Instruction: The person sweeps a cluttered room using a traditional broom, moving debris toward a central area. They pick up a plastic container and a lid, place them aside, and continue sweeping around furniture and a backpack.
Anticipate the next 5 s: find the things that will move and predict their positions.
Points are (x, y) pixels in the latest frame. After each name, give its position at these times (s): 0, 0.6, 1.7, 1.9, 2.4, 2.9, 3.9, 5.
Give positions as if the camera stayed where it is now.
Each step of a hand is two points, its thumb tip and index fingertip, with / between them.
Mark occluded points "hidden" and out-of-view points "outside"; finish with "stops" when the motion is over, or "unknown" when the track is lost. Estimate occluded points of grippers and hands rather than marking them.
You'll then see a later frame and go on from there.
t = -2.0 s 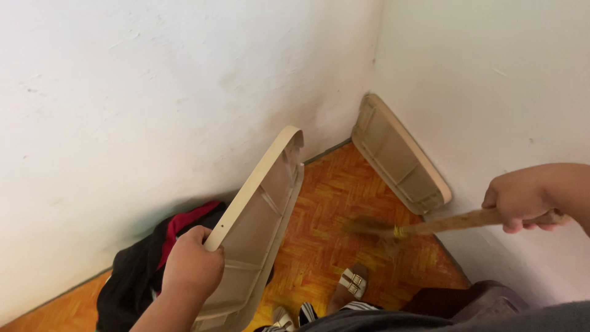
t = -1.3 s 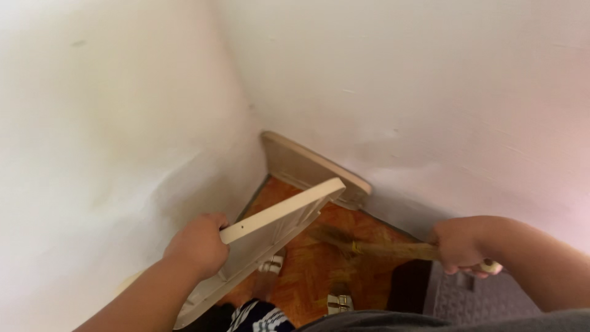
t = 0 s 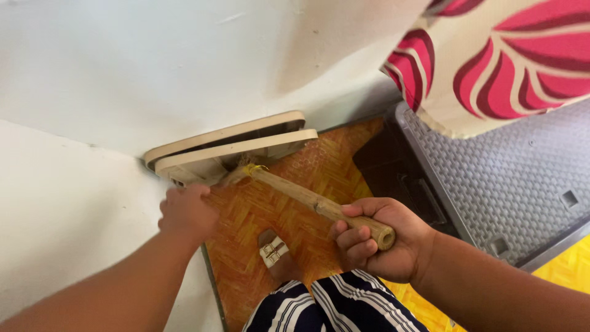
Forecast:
bamboo-handled broom: (300, 195) (351, 206) (433, 179) (392, 155) (445, 283) (439, 319) (422, 276) outside
left hand: (208, 213)/(206, 191) (220, 226)/(208, 208) (380, 165)/(371, 149) (391, 135)/(387, 125) (385, 147)/(382, 144) (392, 173)/(393, 168) (417, 208)/(417, 202) outside
right hand: (348, 207)/(344, 220) (382, 220)/(373, 230) (439, 169)/(436, 173) (430, 170)/(420, 174) (441, 305)/(433, 300) outside (406, 296)/(405, 308) outside

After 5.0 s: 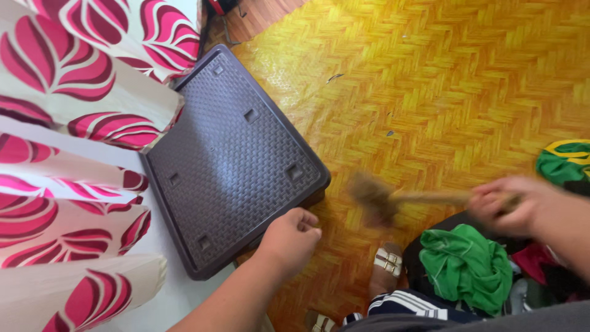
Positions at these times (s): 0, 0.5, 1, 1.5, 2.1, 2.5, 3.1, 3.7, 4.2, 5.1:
bamboo-handled broom: (426, 198) (378, 190) (439, 135) (392, 123) (399, 64) (526, 34) (328, 17) outside outside outside
white curtain with pink leaves: (83, 138) (83, 138) (83, 138) (83, 138) (83, 138) (83, 138) (83, 138) (83, 138) (83, 138) outside
left hand: (316, 233)/(312, 226) (337, 207)/(331, 200) (284, 180)/(282, 173) (298, 142)/(294, 139) (404, 48)/(395, 51) (373, 55)/(364, 60) (323, 18)/(318, 23) outside outside outside
right hand: (474, 193)/(480, 197) (417, 196)/(420, 201) (452, 146)/(457, 151) (434, 114)/(436, 112) (424, 68)/(427, 71) (570, 18)/(571, 19) (347, 20)/(351, 17) outside outside outside

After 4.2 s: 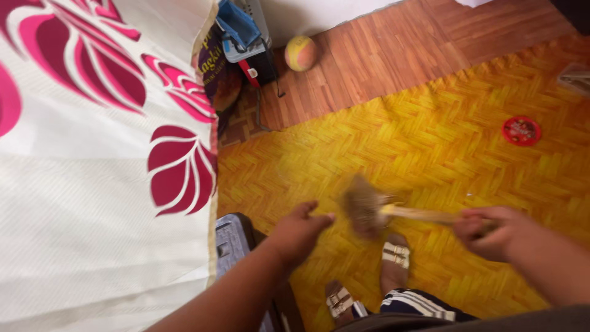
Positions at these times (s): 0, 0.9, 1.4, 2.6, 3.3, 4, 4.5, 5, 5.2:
bamboo-handled broom: (417, 215) (250, 180) (354, 133) (222, 125) (162, 82) (114, 97) (100, 91) (111, 92) (109, 104)
white curtain with pink leaves: (106, 166) (23, 113) (6, 88) outside outside outside outside outside outside
left hand: (331, 217)/(314, 206) (142, 122)/(150, 129) (39, 75)/(82, 74) (96, 68)/(110, 83) (24, 69)/outside (55, 74)/(39, 81) (54, 84)/(44, 89) (68, 87)/(60, 91) (75, 87)/(69, 89)
right hand: (461, 213)/(470, 217) (272, 191)/(276, 191) (368, 131)/(370, 131) (239, 116)/(243, 116) (180, 77)/(184, 77) (128, 93)/(126, 93) (103, 80)/(104, 82) (111, 88)/(110, 89) (120, 101)/(121, 103)

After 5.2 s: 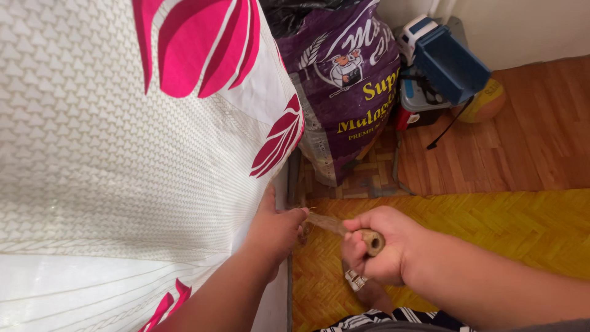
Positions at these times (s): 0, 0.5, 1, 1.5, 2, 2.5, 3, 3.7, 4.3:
bamboo-handled broom: (330, 225) (460, 220) (515, 200) (496, 191) outside outside outside outside outside
curved gray-blue scrap: hidden (504, 182) outside stops
white curtain with pink leaves: (138, 148) (189, 122) (233, 80) (317, 74) (317, 74) (317, 74) hidden hidden hidden
left hand: (306, 211)/(269, 187) (335, 212)/(315, 192) (364, 194)/(328, 154) (530, 187)/(475, 152) outside outside outside outside outside
right hand: (351, 225)/(356, 232) (472, 215)/(471, 222) (566, 203)/(571, 207) (525, 204)/(538, 215) outside outside outside outside outside

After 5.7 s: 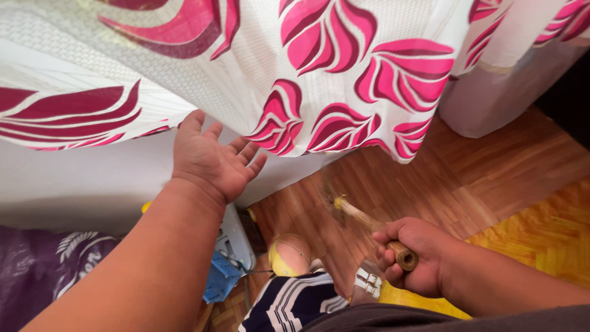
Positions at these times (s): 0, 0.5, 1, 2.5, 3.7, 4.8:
bamboo-handled broom: (364, 219) (300, 228) (338, 193) (571, 298) (503, 94) outside
white curtain with pink leaves: (249, 74) (253, 99) outside stops
left hand: (198, 111)/(221, 124) (199, 124)/(216, 139) (263, 137)/(270, 146) (346, 119)/(345, 130) (540, 82)/(520, 97) outside
right hand: (378, 235)/(383, 239) (319, 230)/(324, 233) (351, 211)/(354, 212) (548, 282)/(541, 281) (517, 103)/(523, 108) outside

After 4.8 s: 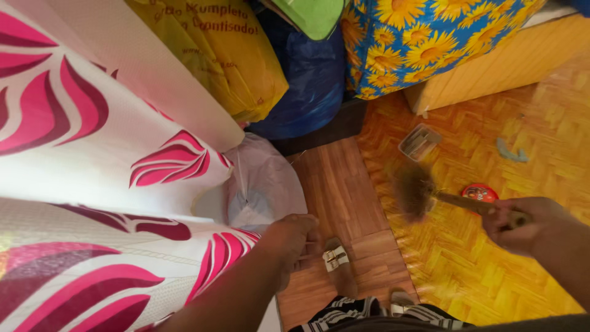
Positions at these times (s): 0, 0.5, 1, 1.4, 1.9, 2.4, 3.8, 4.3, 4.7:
bamboo-handled broom: (458, 201) (312, 172) (364, 173) (441, 190) (413, 192) (583, 109) outside (581, 181) (579, 171)
round red lid: (479, 195) (479, 195) (479, 195) (479, 195) (479, 195) (479, 195) (479, 195) (485, 202) (514, 185)
left hand: (318, 221)/(317, 231) (272, 194)/(274, 201) (288, 166)/(291, 170) (307, 159)/(309, 164) (361, 141)/(363, 146) (448, 119)/(442, 129) (486, 192)/(489, 188) (479, 203)/(512, 190) (509, 181)/(512, 177)
right hand: (498, 205)/(490, 207) (332, 162)/(334, 166) (386, 186)/(387, 185) (484, 199)/(473, 205) (445, 203)/(443, 209) outside/(589, 140) (582, 191)/(578, 194) (560, 193)/(556, 196) (557, 181)/(554, 183)

